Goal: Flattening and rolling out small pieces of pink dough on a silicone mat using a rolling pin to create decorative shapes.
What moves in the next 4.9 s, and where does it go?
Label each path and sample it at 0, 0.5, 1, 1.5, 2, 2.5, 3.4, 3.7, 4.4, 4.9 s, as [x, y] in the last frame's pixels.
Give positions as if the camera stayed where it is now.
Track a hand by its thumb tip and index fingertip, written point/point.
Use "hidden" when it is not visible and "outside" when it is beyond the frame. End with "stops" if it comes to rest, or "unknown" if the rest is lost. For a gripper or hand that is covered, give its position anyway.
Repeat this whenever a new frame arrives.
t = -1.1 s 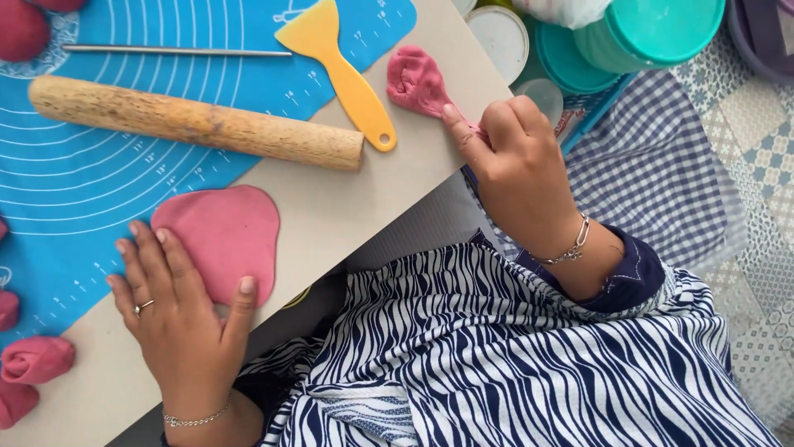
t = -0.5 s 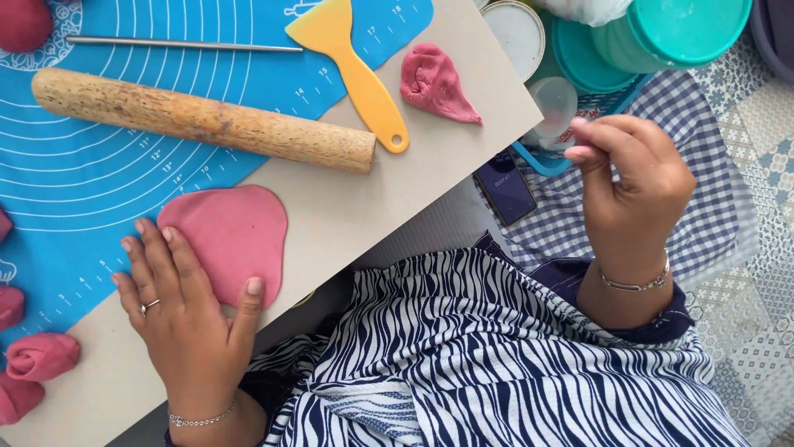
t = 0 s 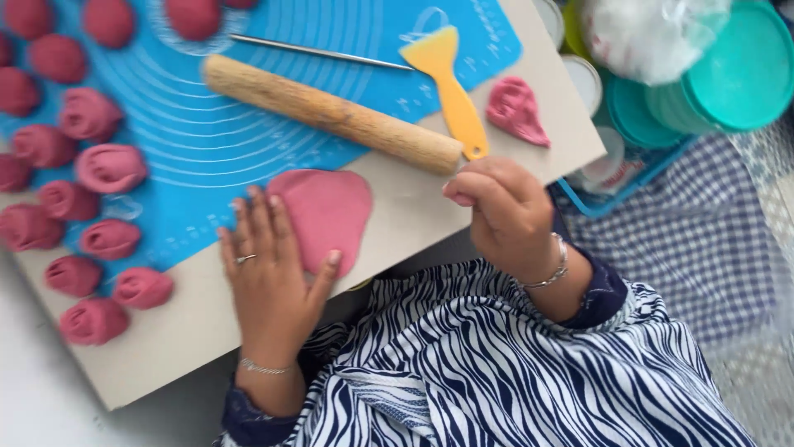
tiny pinch of pink dough: [462, 197] [351, 200] hidden hidden hidden hidden hidden [310, 222] hidden hidden
left hand: [335, 254]/[273, 198] [289, 247]/[235, 208] [293, 248]/[269, 215] [294, 246]/[269, 215] [296, 248]/[271, 214] [296, 248]/[272, 215] [301, 263]/[294, 227] [306, 263]/[301, 225] [315, 262]/[303, 224] [315, 267]/[306, 227]
right hand: [469, 179]/[451, 192] [361, 189]/[331, 194] [351, 197]/[323, 214] [350, 198]/[333, 212] [342, 211]/[334, 211] [335, 211]/[321, 203] [310, 228]/[309, 232] [338, 214]/[305, 218] [335, 226]/[300, 229] [486, 140]/[488, 129]

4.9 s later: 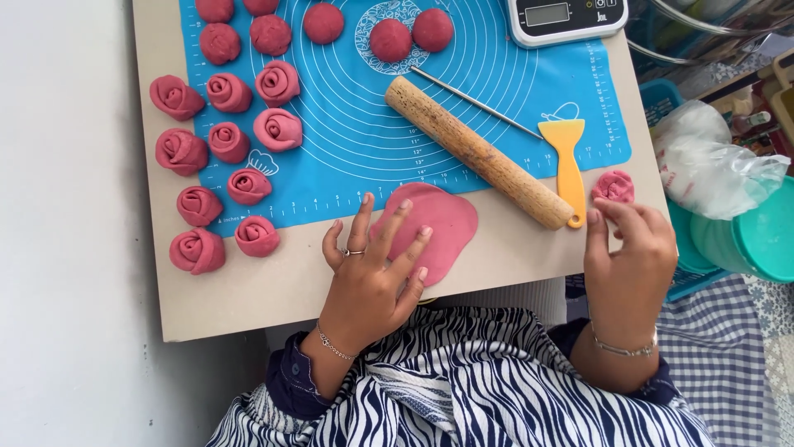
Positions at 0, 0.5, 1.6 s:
left hand: [423, 268]/[430, 231] [439, 269]/[439, 233] [447, 277]/[439, 231]
right hand: [593, 212]/[597, 204] [574, 222]/[590, 211] [576, 206]/[595, 205]

